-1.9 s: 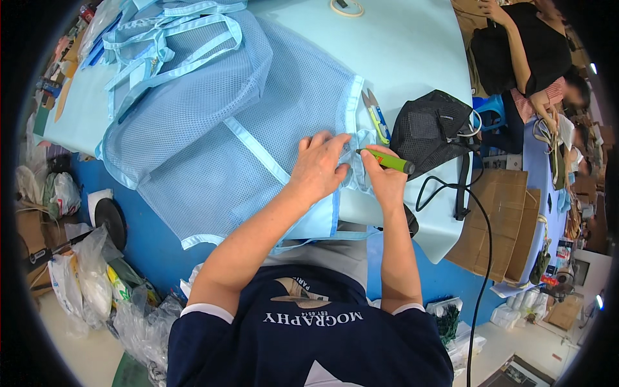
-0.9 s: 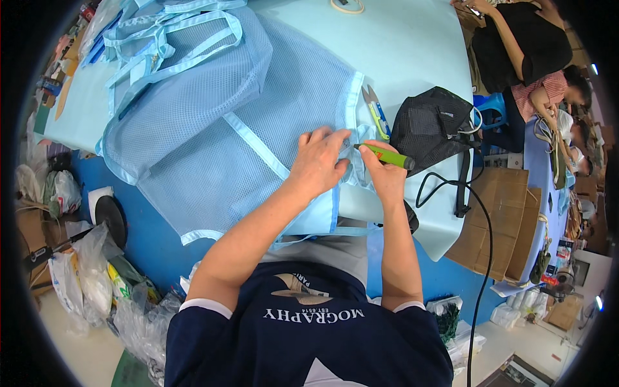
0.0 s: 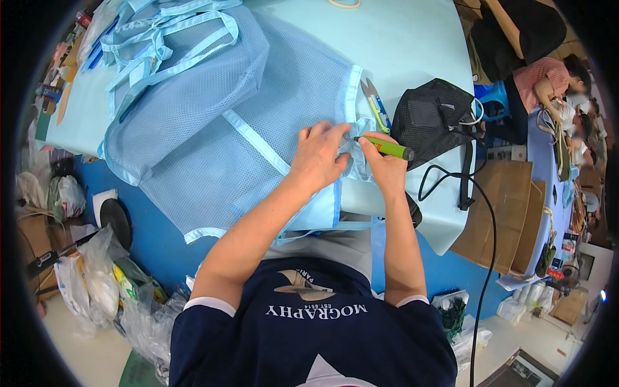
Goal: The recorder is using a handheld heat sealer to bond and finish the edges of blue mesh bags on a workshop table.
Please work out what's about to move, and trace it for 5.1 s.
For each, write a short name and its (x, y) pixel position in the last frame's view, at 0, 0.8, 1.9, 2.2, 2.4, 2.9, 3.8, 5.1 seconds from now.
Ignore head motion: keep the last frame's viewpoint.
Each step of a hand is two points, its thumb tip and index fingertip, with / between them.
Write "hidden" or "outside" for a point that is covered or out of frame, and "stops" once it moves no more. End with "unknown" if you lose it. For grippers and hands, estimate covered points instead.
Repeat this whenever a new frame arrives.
green handheld heat sealer: (386, 147) (385, 151) (411, 179) (400, 187) (398, 156) (390, 143) stops
left hand: (346, 158)/(350, 131) (344, 157)/(348, 130) (340, 156)/(340, 129) (290, 201)/(293, 189) (351, 185)/(359, 163) (356, 181)/(363, 158) stops
right hand: (363, 140)/(366, 135) (363, 143)/(367, 138) (395, 162)/(410, 147) (382, 175)/(394, 159) (379, 143)/(379, 138) (368, 137)/(371, 132) stops

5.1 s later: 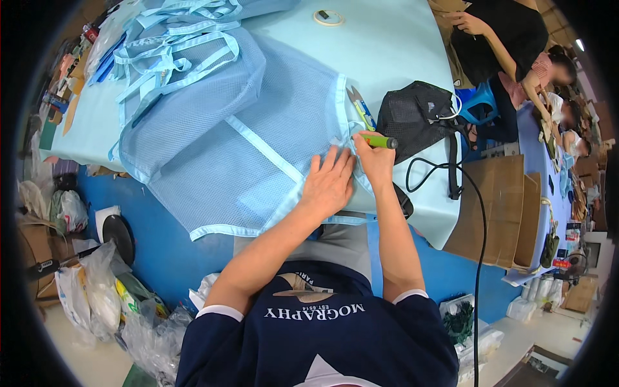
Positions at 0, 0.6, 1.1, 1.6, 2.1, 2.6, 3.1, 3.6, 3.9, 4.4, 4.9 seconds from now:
green handheld heat sealer: (377, 141) (377, 145) (377, 141) (391, 174) (388, 207) (426, 150) (383, 94) (325, 196) (346, 216) (363, 241) (367, 252)
blue mesh tote bag: (249, 139) (248, 139) (248, 138) (253, 154) (255, 147) (253, 161) (252, 142) (250, 139) (253, 146) (248, 147) (249, 150)
right hand: (357, 136)/(360, 136) (357, 138)/(360, 135) (354, 136)/(358, 134) (379, 161)/(385, 143) (381, 195)/(388, 181) (402, 138)/(411, 121) (362, 90)/(370, 78) (321, 194)/(315, 181) (341, 208)/(338, 200) (358, 231)/(357, 223) (361, 245)/(363, 237)

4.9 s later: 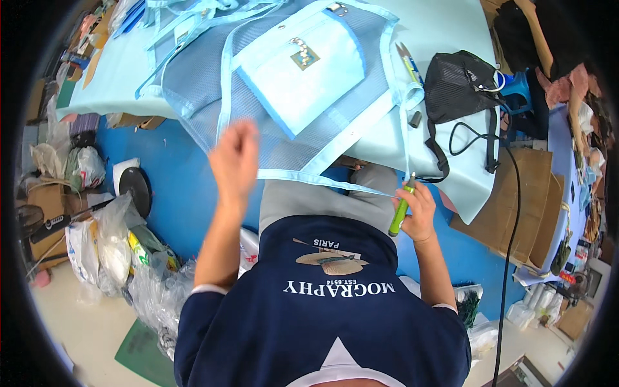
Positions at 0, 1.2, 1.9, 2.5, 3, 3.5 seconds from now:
green handheld heat sealer: (402, 207) (388, 67) (428, 107) (422, 139) (411, 133) (406, 140)
blue mesh tote bag: (285, 92) (284, 80) (287, 76) (295, 66) stops
left hand: (252, 128)/(254, 130) (339, 152)/(346, 153) (347, 164)/(354, 142) (365, 127)/(364, 109) (359, 160)/(370, 137) (358, 160)/(372, 138)
right hand: (396, 199)/(401, 189) (391, 70)/(393, 51) (408, 91)/(422, 71) (403, 129)/(404, 113) (388, 130)/(391, 126) (383, 137)/(388, 132)

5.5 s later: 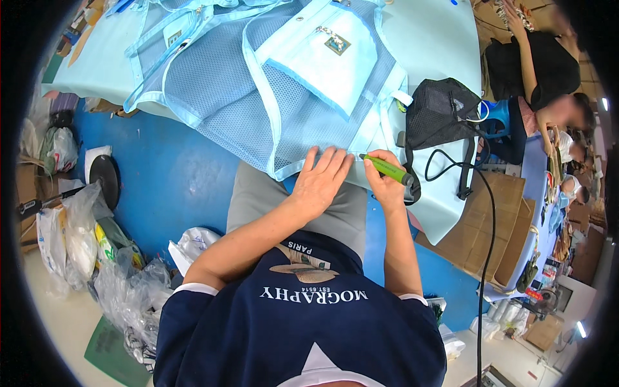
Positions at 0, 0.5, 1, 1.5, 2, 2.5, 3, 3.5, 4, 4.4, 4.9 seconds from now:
green handheld heat sealer: (387, 169) (384, 176) (383, 178) (378, 182) (375, 182) (373, 181) (374, 181) (375, 178) (374, 179) (377, 180) (385, 176)

